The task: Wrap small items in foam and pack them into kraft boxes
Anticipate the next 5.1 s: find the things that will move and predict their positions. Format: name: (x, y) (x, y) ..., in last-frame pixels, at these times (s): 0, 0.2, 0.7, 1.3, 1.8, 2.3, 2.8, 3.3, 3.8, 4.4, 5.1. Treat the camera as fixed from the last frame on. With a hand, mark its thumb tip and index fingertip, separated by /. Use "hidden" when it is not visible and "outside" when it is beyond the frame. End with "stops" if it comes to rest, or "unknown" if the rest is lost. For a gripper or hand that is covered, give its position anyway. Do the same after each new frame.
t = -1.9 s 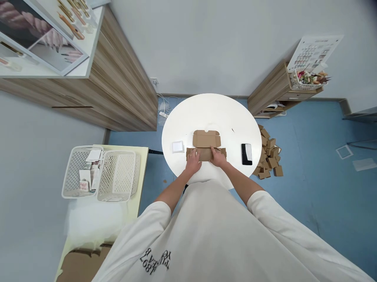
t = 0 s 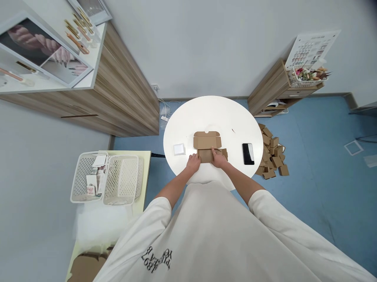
left hand: (199, 163)/(201, 159) (198, 162)/(200, 160) (197, 162)/(198, 159) (197, 162)/(203, 151) (198, 162)/(203, 153) (198, 162)/(203, 153) (198, 162)/(203, 153) (198, 162)/(202, 154) (199, 163)/(202, 154) (199, 163)/(202, 154) (198, 156)/(200, 150)
right hand: (211, 162)/(213, 147) (211, 162)/(213, 147) (211, 162)/(212, 147) (217, 161)/(217, 149) (221, 160)/(220, 150) (216, 157)/(216, 148) (213, 161)/(215, 159) (210, 163)/(214, 159) (210, 164)/(213, 158) (212, 163)/(215, 156) (214, 163)/(212, 149)

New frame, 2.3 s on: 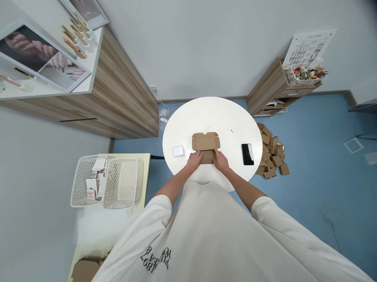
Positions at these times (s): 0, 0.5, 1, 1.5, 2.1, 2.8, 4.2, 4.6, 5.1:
small white foam-wrapped item: (178, 151) (178, 151) (178, 151) (178, 151) (178, 151) (178, 151) (208, 157) stops
left hand: (198, 164)/(202, 154) (197, 164)/(202, 154) (197, 164)/(201, 155) (198, 164)/(201, 156) (198, 165)/(202, 156) (197, 158)/(199, 152) (206, 160)/(203, 156) (207, 164)/(211, 161) (203, 160)/(206, 159)
right hand: (215, 159)/(215, 149) (212, 162)/(214, 160) (210, 165)/(214, 160) (210, 165)/(213, 159) (211, 164)/(214, 157) (214, 164)/(211, 151) (214, 164)/(212, 151) (214, 163)/(212, 151) (216, 158)/(216, 150)

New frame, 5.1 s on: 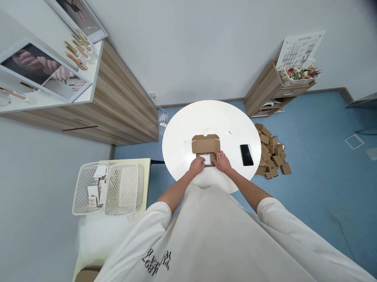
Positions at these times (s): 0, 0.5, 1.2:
left hand: (202, 163)/(205, 161) (192, 148)/(190, 144) (187, 142)/(196, 145)
right hand: (215, 160)/(215, 152) (219, 146)/(221, 142) (225, 142)/(218, 141)

